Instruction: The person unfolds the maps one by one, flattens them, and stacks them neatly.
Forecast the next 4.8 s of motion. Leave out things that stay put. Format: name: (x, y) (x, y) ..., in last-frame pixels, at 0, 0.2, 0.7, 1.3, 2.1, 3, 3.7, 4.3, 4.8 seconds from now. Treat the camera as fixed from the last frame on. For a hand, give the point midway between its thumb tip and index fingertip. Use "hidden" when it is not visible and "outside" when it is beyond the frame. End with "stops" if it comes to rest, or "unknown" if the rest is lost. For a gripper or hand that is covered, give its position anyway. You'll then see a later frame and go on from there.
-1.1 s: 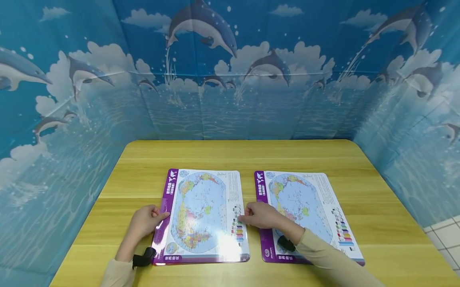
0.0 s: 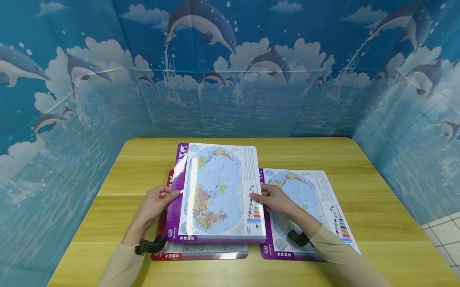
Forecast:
purple-edged folding world map: (217, 191) (225, 182) (232, 171) (233, 165) (248, 157) (246, 170) (242, 168) (244, 165) (244, 165)
left hand: (184, 194) (191, 186) (198, 175) (184, 171) (142, 168) (141, 177) (153, 173) (157, 169) (156, 170)
right hand: (262, 198) (273, 188) (277, 178) (290, 169) (358, 162) (360, 171) (343, 168) (339, 168) (339, 171)

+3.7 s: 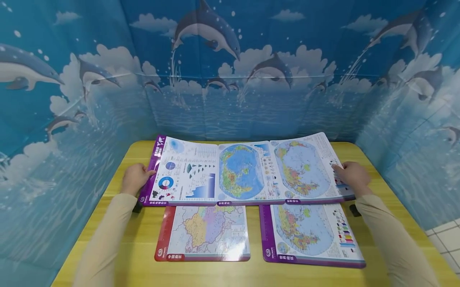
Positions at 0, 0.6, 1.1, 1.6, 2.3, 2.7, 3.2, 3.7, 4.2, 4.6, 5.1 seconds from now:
red-edged folding China map: (205, 223) (205, 223) (205, 223) (205, 223) (207, 222) (207, 227) (209, 234) (218, 225) (230, 189) (231, 183) (233, 171)
left hand: (158, 174) (162, 171) (161, 171) (166, 192) (179, 223) (181, 225) (180, 233) (182, 227) (201, 196) (203, 189) (200, 182)
right hand: (345, 172) (341, 172) (342, 175) (287, 180) (254, 224) (256, 230) (266, 237) (280, 229) (274, 199) (280, 194) (282, 188)

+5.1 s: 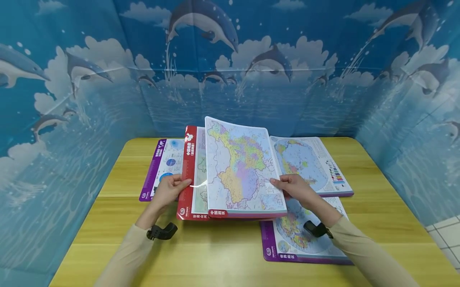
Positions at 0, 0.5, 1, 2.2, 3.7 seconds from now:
red-edged folding China map: (232, 170) (245, 162) (251, 157) (252, 164) (247, 166)
left hand: (198, 181) (175, 174) (148, 174) (149, 180) (158, 175)
right hand: (283, 186) (315, 169) (360, 162) (367, 166) (344, 171)

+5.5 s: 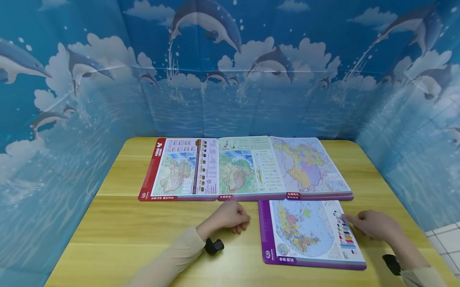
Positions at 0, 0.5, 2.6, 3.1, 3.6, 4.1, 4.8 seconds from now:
purple-edged folding world map: (307, 222) (307, 224) (329, 231) (333, 230) (290, 199) (252, 180) (242, 176)
left hand: (255, 222) (271, 229) (281, 239) (277, 242) (247, 213) (217, 195) (207, 190)
right hand: (358, 224) (354, 234) unknown

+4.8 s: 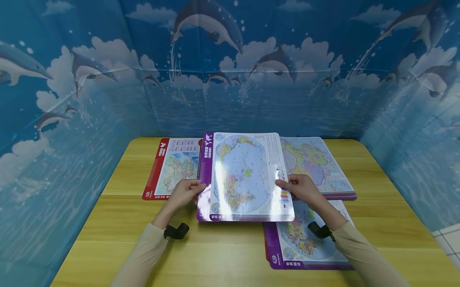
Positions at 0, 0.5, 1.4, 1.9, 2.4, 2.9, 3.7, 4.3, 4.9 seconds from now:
purple-edged folding world map: (244, 175) (244, 170) (257, 167) (257, 169) (254, 173) (254, 174) (252, 170) stops
left hand: (210, 190) (208, 182) (154, 173) (151, 178) (154, 185) (150, 183) (156, 180) (163, 180) (246, 218)
right hand: (286, 186) (290, 182) (373, 171) (370, 175) (361, 174) (362, 173) (356, 176) (357, 179) (373, 217)

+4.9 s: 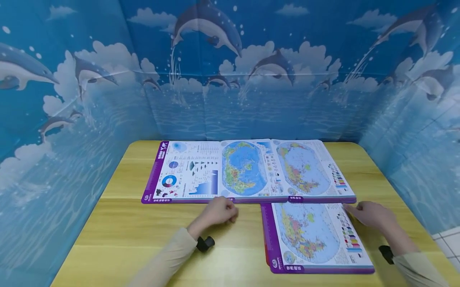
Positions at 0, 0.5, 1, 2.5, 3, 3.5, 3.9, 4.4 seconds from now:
purple-edged folding world map: (312, 226) (311, 227) (310, 228) (327, 230) (337, 232) (277, 205) (245, 190) (239, 185)
left hand: (243, 213) (272, 227) (274, 228) (283, 232) (284, 240) (237, 211) (210, 200) (204, 197)
right hand: (359, 212) (357, 233) (356, 233) unknown

